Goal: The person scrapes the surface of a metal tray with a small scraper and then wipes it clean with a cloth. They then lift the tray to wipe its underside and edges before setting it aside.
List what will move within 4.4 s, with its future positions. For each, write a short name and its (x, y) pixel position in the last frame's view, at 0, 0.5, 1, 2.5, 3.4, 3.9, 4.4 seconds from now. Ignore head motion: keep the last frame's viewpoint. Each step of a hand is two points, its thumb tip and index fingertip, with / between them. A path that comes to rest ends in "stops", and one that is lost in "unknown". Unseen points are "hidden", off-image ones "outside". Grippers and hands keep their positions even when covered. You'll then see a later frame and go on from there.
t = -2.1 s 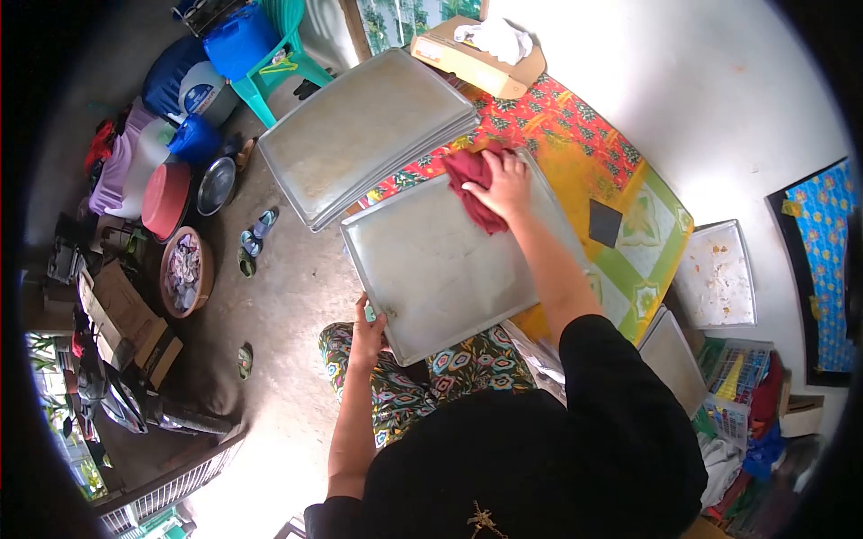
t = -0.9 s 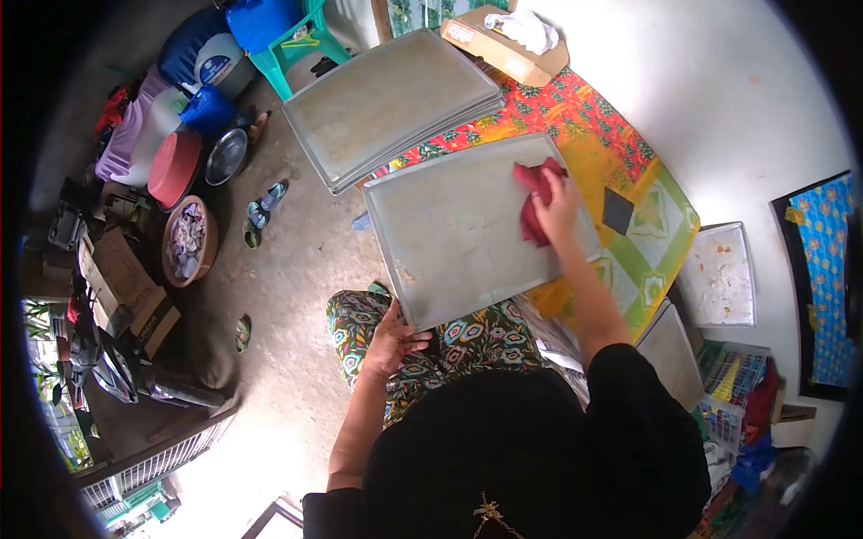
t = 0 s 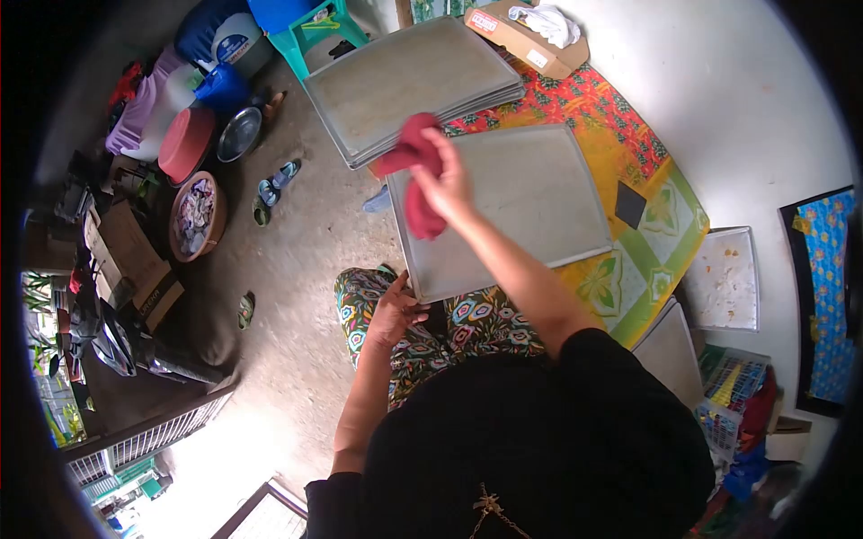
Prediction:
dark red cloth: (419, 175) (481, 234) (338, 236) (390, 204) (395, 253) (427, 202) (479, 169)
left hand: (413, 301)/(409, 273) (370, 278)/(396, 276) (359, 285)/(395, 273) (420, 274)/(398, 249) (368, 274)/(409, 270) (375, 257)/(382, 258) (407, 240)/(407, 252)
right hand: (417, 167)/(428, 134) (480, 241)/(489, 213) (340, 240)/(340, 207) (382, 192)/(374, 166) (406, 271)/(395, 244) (423, 214)/(415, 175) (473, 155)/(469, 137)

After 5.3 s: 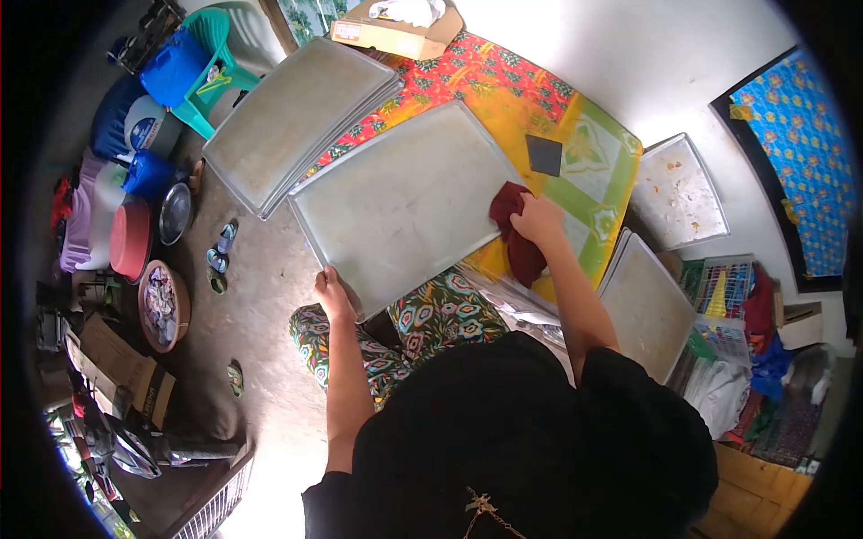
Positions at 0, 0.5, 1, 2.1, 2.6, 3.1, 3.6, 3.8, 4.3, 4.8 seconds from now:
dark red cloth: (516, 232) (403, 313) (403, 249) (558, 210) stops
small dark scraper: (543, 155) (543, 155) (543, 155) (540, 150) (531, 151) (518, 167) (511, 171) (496, 175) (483, 165) (469, 153)
left hand: (329, 267)/(337, 274) (321, 274)/(330, 270) (304, 292)/(295, 287) (327, 285)/(319, 279) (339, 286)/(325, 277) (351, 291)/(328, 277) stops
right hand: (516, 216)/(526, 202) (389, 305)/(394, 294) (399, 233)/(397, 204) (530, 152)/(570, 144) (541, 147)/(552, 137) (510, 174)/(533, 144) (501, 182)/(517, 155) (503, 179)/(519, 154) (487, 174)/(500, 147) (466, 166)/(477, 140)

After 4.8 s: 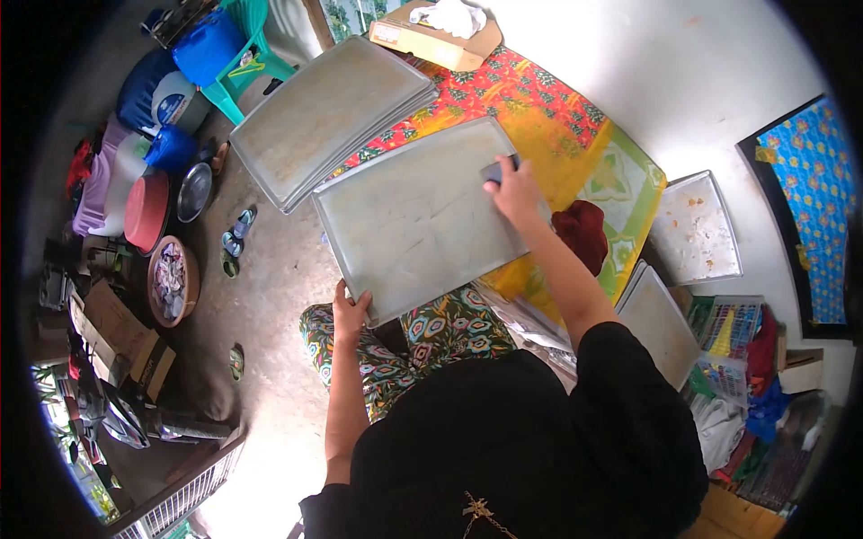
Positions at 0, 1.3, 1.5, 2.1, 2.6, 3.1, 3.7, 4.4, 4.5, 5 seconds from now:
dark red cloth: (580, 234) (580, 234) (580, 234) (580, 234) (580, 234) (580, 234) (513, 211) (406, 188) (373, 203) (373, 291)
small dark scraper: (498, 171) (497, 135) (455, 141) (375, 212) (473, 175) (552, 173) stops
left hand: (368, 296)/(348, 281) (368, 295)/(350, 281) (369, 294)/(352, 280) (364, 306)/(356, 281) (342, 307)/(344, 298) (361, 298)/(354, 286) (356, 294)/(337, 270) (353, 294)/(338, 272) (347, 287)/(338, 273) (313, 281)/(348, 275)
right hand: (493, 184)/(506, 159) (486, 145)/(501, 125) (444, 153)/(461, 130) (373, 231)/(370, 202) (462, 179)/(481, 158) (553, 168)/(582, 155) (516, 187)/(543, 159) (388, 163)/(411, 142) (348, 189)/(367, 157) (353, 297)/(335, 274)

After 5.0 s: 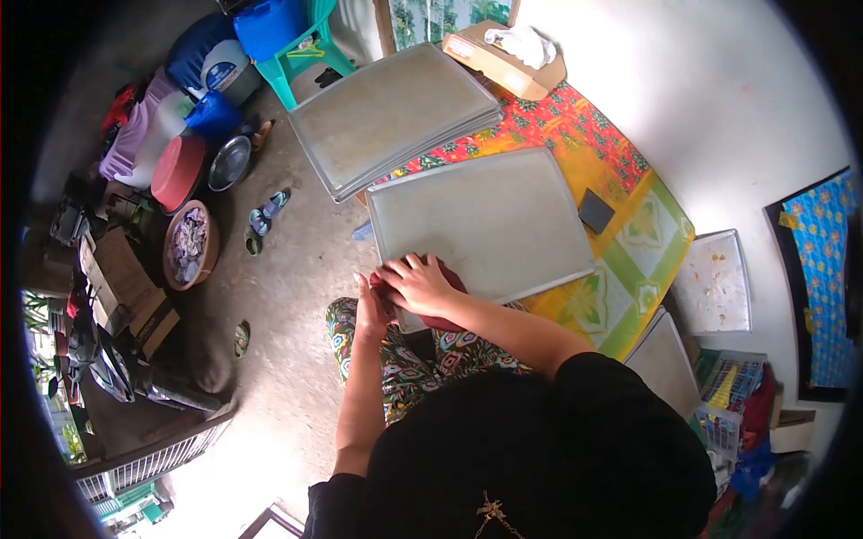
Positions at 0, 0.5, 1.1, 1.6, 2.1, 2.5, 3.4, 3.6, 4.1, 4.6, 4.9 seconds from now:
metal baking tray: (479, 232) (481, 237) (489, 236) (485, 233) (472, 175) (457, 149) (472, 130) (462, 132) (464, 129) (452, 129) (452, 133)
dark red cloth: (423, 294) (559, 302) (550, 291) (581, 281) (592, 222) (531, 135) (441, 162) (505, 118) (532, 154) (486, 202) (409, 274)
left hand: (357, 273)/(390, 275) (393, 282)/(392, 274) (435, 332)/(428, 297) (438, 322)/(459, 296) (380, 181)/(380, 157) (404, 116)/(384, 113) (425, 95)/(401, 105) (409, 108)/(391, 111) (397, 106)/(379, 110) (391, 93)/(373, 102) (392, 95)/(374, 102)
right hand: (395, 296)/(382, 271) (554, 286)/(546, 270) (544, 271)/(536, 250) (602, 251)/(606, 229) (637, 203)/(653, 199) (562, 105)/(589, 104) (437, 133)/(429, 100) (529, 92)/(546, 62) (562, 131)/(574, 115) (505, 178)/(519, 176) (409, 238)/(417, 234)

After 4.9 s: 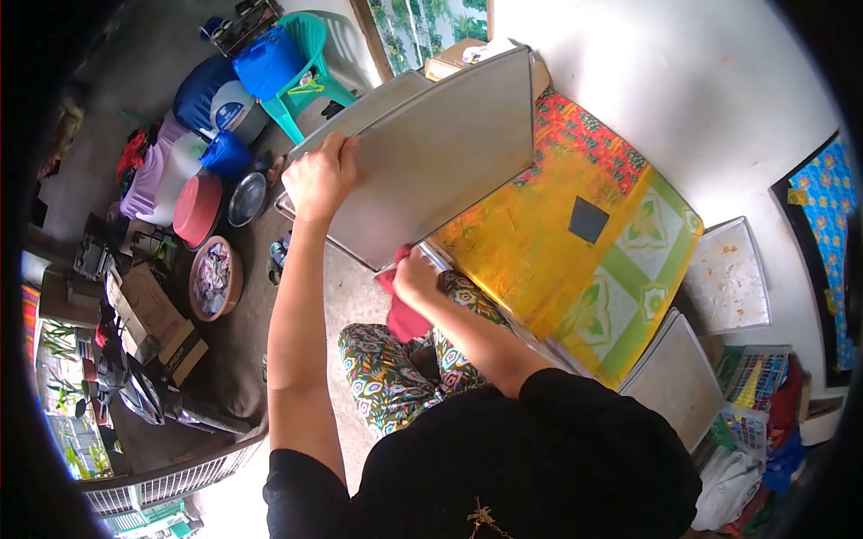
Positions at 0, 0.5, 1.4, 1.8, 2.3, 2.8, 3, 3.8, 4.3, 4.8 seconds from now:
dark red cloth: (406, 299) (448, 281) (354, 259) (391, 264) (360, 192) (375, 268) (330, 230) (376, 257) (360, 200) (465, 147)
left hand: (353, 140)/(341, 148) (363, 143)/(347, 148) (376, 127)/(360, 136) (375, 122)/(365, 131) (376, 121)/(366, 140) (360, 135)/(359, 139) (372, 130)/(373, 130) (358, 123)/(359, 129) (345, 109)/(362, 130) (382, 142)/(369, 147)
right hand: (404, 265)/(412, 260) (448, 246)/(437, 227) (349, 273)/(334, 255) (397, 249)/(395, 217) (346, 194)/(360, 160) (371, 283)/(347, 269) (323, 230)/(305, 207) (379, 267)/(355, 249) (341, 196)/(324, 185) (493, 120)/(484, 94)

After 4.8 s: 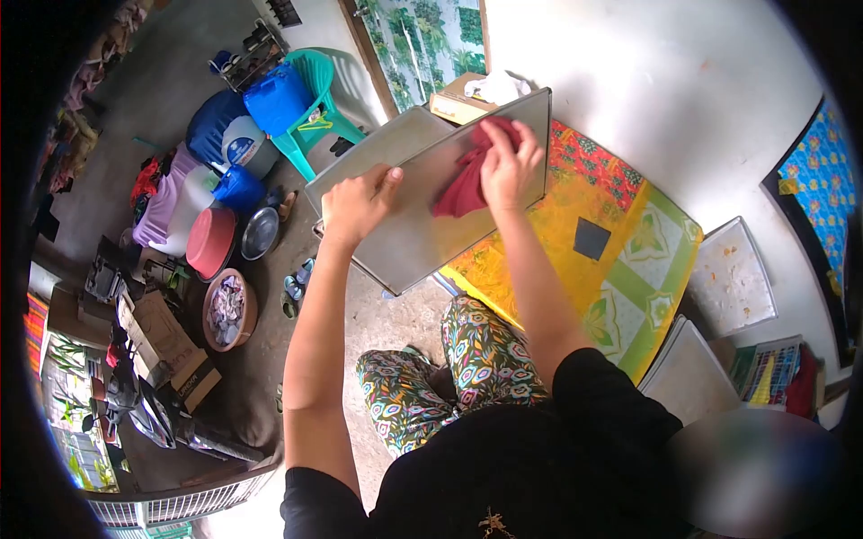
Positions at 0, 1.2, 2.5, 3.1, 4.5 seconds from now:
dark red cloth: (472, 175) (464, 253) (331, 238) (381, 288) (405, 333)
left hand: (400, 172)/(387, 178) (380, 170)/(375, 171) (402, 165)/(398, 166) (401, 167)/(393, 170) (410, 168)/(401, 172)
right hand: (495, 149)/(486, 126) (492, 235)/(493, 235) (346, 260)/(341, 236) (369, 286)/(355, 260) (399, 303)/(400, 291)

